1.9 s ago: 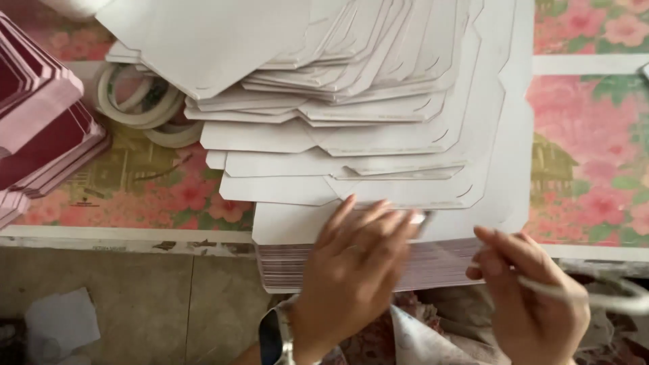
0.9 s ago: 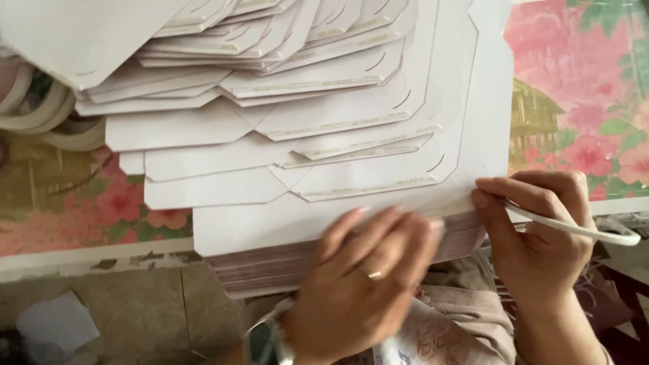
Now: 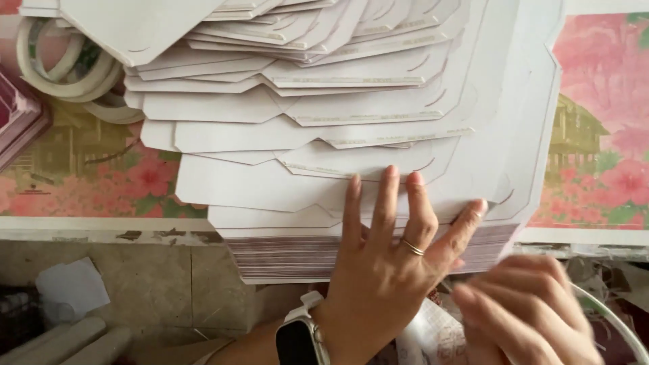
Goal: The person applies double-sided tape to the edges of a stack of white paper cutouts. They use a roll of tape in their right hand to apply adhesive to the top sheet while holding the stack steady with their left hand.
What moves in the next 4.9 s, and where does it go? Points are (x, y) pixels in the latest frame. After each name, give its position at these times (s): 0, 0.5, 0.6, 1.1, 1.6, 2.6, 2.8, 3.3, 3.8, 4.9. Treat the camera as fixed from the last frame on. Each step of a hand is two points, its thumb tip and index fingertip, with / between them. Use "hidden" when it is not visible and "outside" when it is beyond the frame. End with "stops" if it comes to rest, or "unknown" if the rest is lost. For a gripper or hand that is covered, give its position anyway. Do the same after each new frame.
thin double-sided tape roll: (603, 319) (606, 313) (579, 331) (563, 283) (622, 258) (597, 293) (614, 303) (548, 268) (553, 223) (547, 307)
small metal blade: (490, 207) (392, 82) (372, 145) (363, 237) (441, 239) (475, 183) (461, 207) (336, 228) (354, 186) (377, 169)
white paper cutout: hidden (384, 216) (384, 216) (384, 216) (384, 216) (341, 185) (334, 181) (327, 176) hidden hidden
white paper cutout: hidden hidden hidden hidden hidden (314, 233) (314, 233) (314, 233) (314, 233) (356, 154)
left hand: (477, 248)/(486, 202) (393, 156)/(371, 75) (367, 202)/(349, 144) (339, 253)/(349, 225) (410, 264)/(424, 242) (477, 259)/(469, 179) (439, 245)/(453, 200) (312, 247)/(326, 224) (341, 201)/(349, 181) (343, 172)/(348, 155)
right hand: (463, 292)/(460, 288) (572, 262)/(556, 222) (494, 260)/(484, 242) (445, 223)/(445, 200) (512, 208)/(516, 206) (498, 223)/(509, 200) (505, 234)/(534, 202) (450, 212)/(453, 178) (451, 191)/(460, 168) (456, 246)/(450, 205)

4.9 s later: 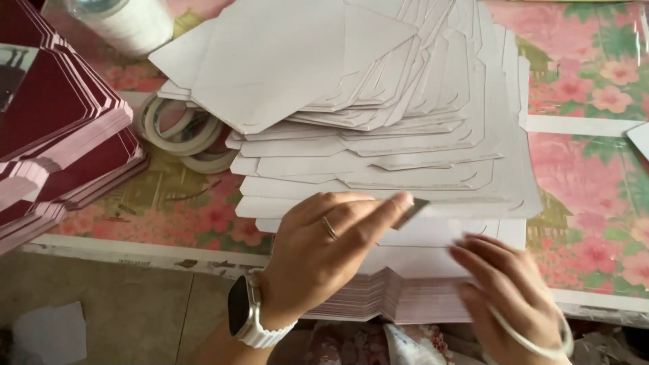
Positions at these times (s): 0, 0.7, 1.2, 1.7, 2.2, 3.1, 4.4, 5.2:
thin double-sided tape roll: (532, 330) (487, 278) (545, 277) outside (520, 309) (639, 343) (576, 307) (562, 291)
small metal blade: (411, 212) (388, 250) (399, 244) (394, 261) (388, 279) hidden (392, 272) (436, 226)
white paper cutout: (396, 203) (363, 216) hidden hidden hidden hidden hidden hidden
white paper cutout: (416, 259) (416, 259) (416, 259) (380, 236) (376, 236) hidden hidden hidden
white paper cutout: hidden hidden hidden hidden hidden hidden (391, 251) (364, 211)
left hand: (383, 215)/(397, 200) (364, 270)/(381, 241) (395, 274)/(389, 237) (468, 278)/(480, 247) (371, 296)/(384, 277) (510, 298)/(525, 281) (380, 286)/(385, 263) (425, 257)/(429, 222)
right hand: (461, 283)/(455, 250) (419, 240)/(408, 227) (477, 237)/(473, 233) (486, 300)/(484, 295) (446, 268)/(438, 248) (558, 255)/(546, 261) (503, 247)/(509, 236) (505, 271)/(496, 218)

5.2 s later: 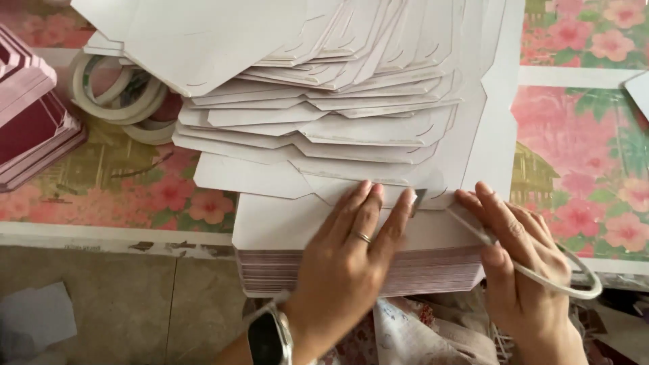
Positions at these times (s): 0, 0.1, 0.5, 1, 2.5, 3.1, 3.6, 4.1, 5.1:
thin double-sided tape roll: (553, 269) (561, 285) (504, 289) (574, 292) (568, 303) (616, 296) (558, 293) (455, 264) (540, 283)
small metal blade: (418, 200) (429, 211) (356, 249) (376, 260) (383, 259) (561, 249) (427, 213) (343, 234) (419, 197)
white paper cutout: hidden hidden hidden hidden (378, 239) (378, 239) (344, 216) (331, 203) hidden
white paper cutout: hidden hidden hidden hidden hidden hidden (308, 241) (308, 241) (328, 197)
left hand: (406, 233)/(410, 196) (439, 266)/(421, 205) (339, 272)/(347, 242) (366, 269)/(372, 252) (365, 275)/(376, 249) (490, 255)/(533, 248) (432, 269)/(424, 207) (318, 250)/(329, 232) (393, 208)/(406, 187)
right hand: (491, 248)/(484, 188) (491, 226)/(491, 202) (424, 245)/(418, 219) (497, 229)/(504, 223) (488, 232)/(496, 222) (525, 214)/(520, 224) (479, 229)/(479, 214) (388, 215)/(376, 193) (478, 224)/(476, 203)

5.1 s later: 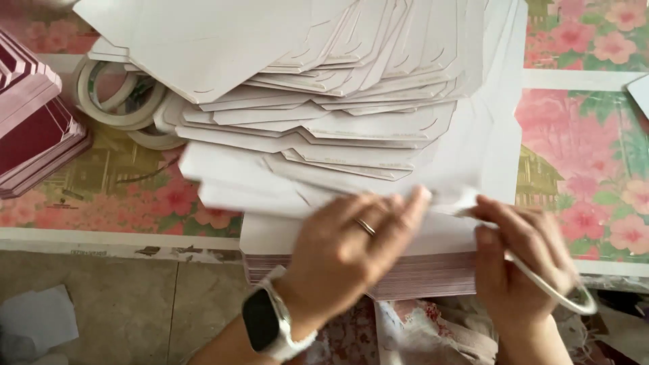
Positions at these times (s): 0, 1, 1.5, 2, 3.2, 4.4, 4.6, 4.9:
thin double-sided tape roll: (553, 282) (518, 298) (572, 279) (551, 287) (572, 281) (507, 271) (500, 276) (580, 278)
small metal blade: (431, 197) (383, 259) (492, 253) hidden (412, 255) (368, 254) (388, 252) (387, 249)
white paper cutout: (431, 236) (431, 236) (431, 236) (336, 194) (320, 171) stops
left hand: (404, 208)/(420, 188) (363, 280)/(378, 252) (469, 290)/(482, 253) (355, 204)/(383, 179) (395, 276)/(399, 253) (348, 272)/(360, 250) (364, 273)/(380, 245) (371, 267)/(381, 243)
right hand: (488, 223)/(486, 203) (438, 249)/(439, 227) (507, 230)/(499, 227) (492, 266)/(464, 218) (495, 227)/(497, 226) (424, 240)/(413, 224) (417, 240)/(406, 223) (497, 221)/(503, 223)

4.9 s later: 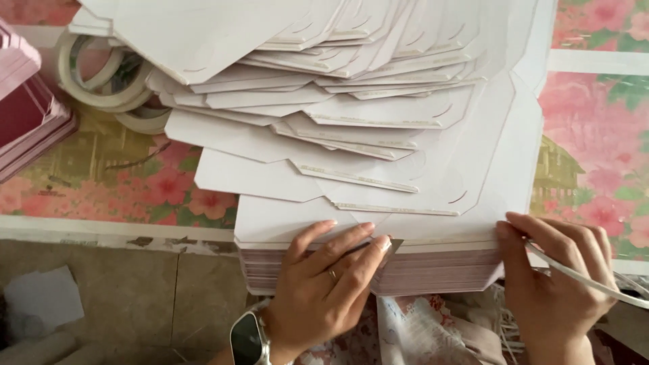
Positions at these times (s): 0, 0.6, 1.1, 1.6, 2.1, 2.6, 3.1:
thin double-sided tape roll: (598, 281) (580, 296) (577, 334) (565, 279) (500, 288) (572, 328) (610, 168)
small metal blade: (392, 248) (419, 190) (461, 237) (389, 251) (419, 265) (433, 282) (370, 205)
white paper cutout: (350, 195) (348, 182) hidden hidden hidden hidden hidden
white paper cutout: (385, 225) (406, 213) (341, 202) (353, 208) stops
left hand: (375, 266)/(386, 242) (386, 200)/(411, 177) (436, 277)/(459, 228) (367, 266)/(384, 245) (400, 281)/(404, 253) (400, 286)/(396, 274) (357, 240)/(371, 205)
right hand: (509, 217)/(516, 219) (503, 263)/(483, 215) (478, 288)/(475, 272) (485, 257)/(483, 232) (496, 313)/(472, 252) (504, 293)/(491, 266) (573, 179)/(568, 179)

